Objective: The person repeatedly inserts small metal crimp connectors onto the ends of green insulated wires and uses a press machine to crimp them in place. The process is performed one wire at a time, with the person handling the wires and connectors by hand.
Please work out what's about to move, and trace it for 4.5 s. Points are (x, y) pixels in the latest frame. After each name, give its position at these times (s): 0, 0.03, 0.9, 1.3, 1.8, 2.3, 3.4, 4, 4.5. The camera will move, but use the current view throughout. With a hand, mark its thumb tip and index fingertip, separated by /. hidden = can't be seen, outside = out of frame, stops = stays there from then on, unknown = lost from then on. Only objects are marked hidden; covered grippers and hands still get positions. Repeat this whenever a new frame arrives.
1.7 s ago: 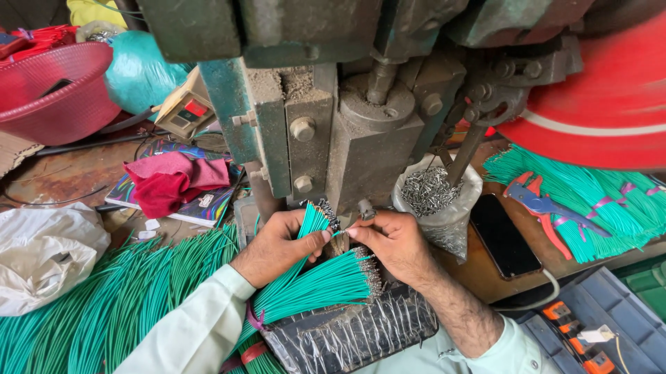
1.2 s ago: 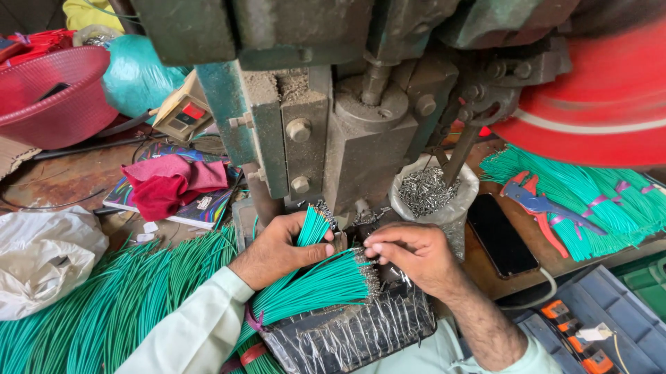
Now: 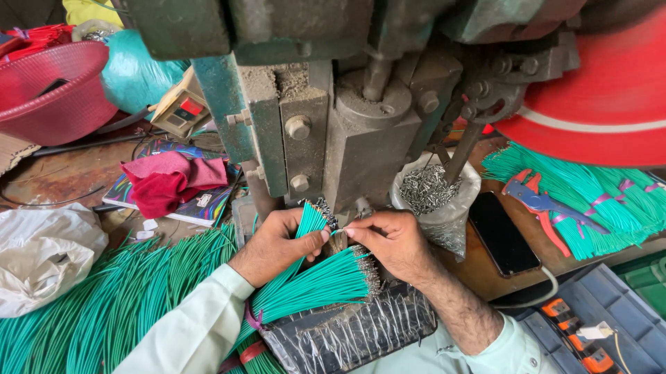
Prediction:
right hand: (354, 233)/(350, 230) (353, 233)/(350, 230) (400, 262)/(402, 257) (401, 261)/(404, 257) (359, 228)/(353, 220) (351, 231)/(345, 229) (404, 263)/(401, 252) (399, 254)/(396, 251) (353, 231)/(347, 227)

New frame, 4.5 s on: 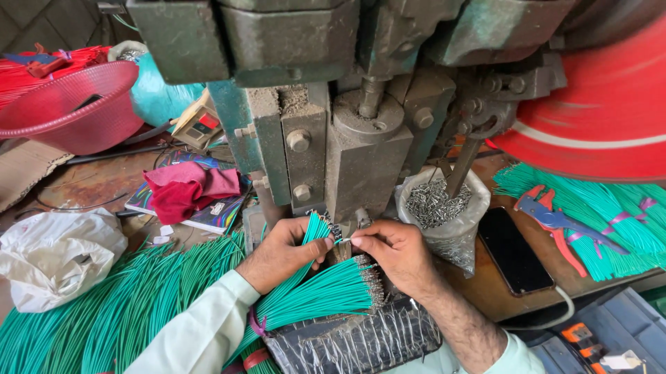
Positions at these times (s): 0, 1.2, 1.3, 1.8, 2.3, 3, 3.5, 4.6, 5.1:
small metal crimp connector: hidden hidden hidden hidden hidden hidden hidden (383, 246) (350, 239)
right hand: (357, 242)/(352, 237) (379, 244)/(371, 240) (367, 241)/(359, 234) (357, 243)/(353, 239) (390, 294)/(386, 286) (359, 239)/(352, 235) (355, 241)/(350, 237) (389, 249)/(386, 241) (360, 239)/(354, 236)

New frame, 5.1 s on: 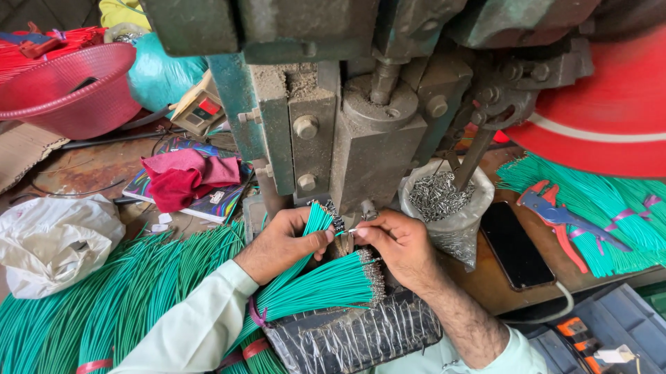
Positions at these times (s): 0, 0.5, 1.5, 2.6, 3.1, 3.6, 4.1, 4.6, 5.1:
left hand: (331, 237)/(328, 243) (331, 238)/(329, 242) (333, 239)/(333, 245) (329, 240)/(330, 243) (327, 240)/(325, 247) (336, 258)/(333, 249) (334, 242)/(331, 243) (329, 239)/(333, 240) (337, 254)/(337, 244)
right hand: (363, 231)/(356, 228) (360, 236)/(355, 230) (415, 264)/(410, 261) (371, 236)/(360, 233) (360, 235)/(355, 229) (392, 265)/(390, 256) (392, 242)/(390, 238) (358, 234)/(354, 231) (389, 250)/(380, 242)

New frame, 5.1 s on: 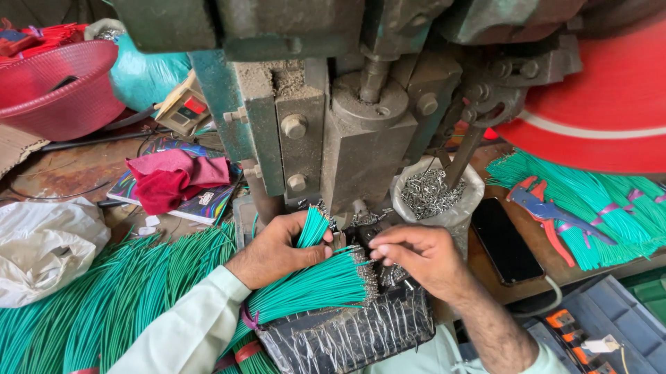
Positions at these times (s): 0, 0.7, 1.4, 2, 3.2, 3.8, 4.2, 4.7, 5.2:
left hand: (330, 254)/(329, 243) (323, 239)/(324, 243) (330, 251)/(327, 243) (324, 237)/(325, 238) stops
right hand: (382, 249)/(373, 241) (361, 232)/(354, 225) (377, 251)/(367, 243) (394, 233)/(387, 229) (405, 272)/(399, 263) (358, 230)/(352, 225) (352, 234)/(346, 227) (392, 271)/(397, 263) (371, 234)/(360, 229)

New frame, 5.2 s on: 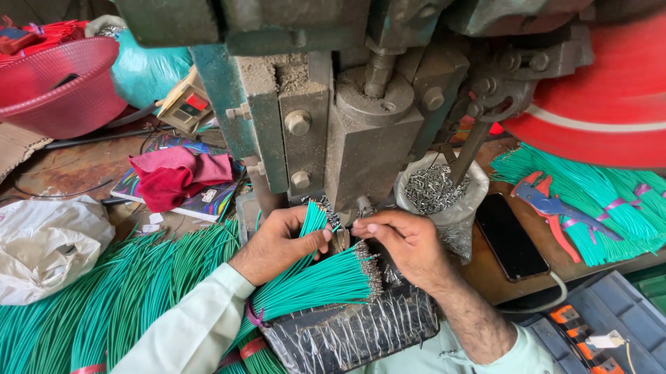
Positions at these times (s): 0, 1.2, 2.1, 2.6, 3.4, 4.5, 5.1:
right hand: (374, 231)/(363, 226) (388, 265)/(386, 257) (354, 230)/(348, 223) (390, 281)/(385, 272) (355, 230)/(350, 227) (365, 232)/(357, 223) (358, 237)/(351, 232)

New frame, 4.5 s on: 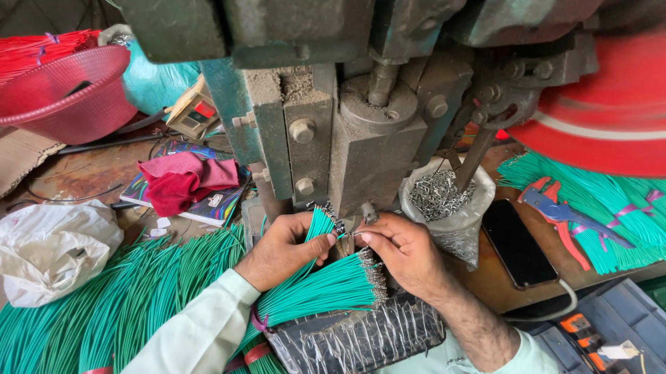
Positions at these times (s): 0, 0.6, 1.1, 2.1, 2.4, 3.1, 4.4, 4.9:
right hand: (369, 238)/(361, 228) (362, 242)/(355, 237) (399, 258)/(398, 256) (368, 250)/(360, 242) (412, 275)/(409, 267) (363, 231)/(357, 228) (393, 241)/(386, 239) (358, 237)/(354, 234)

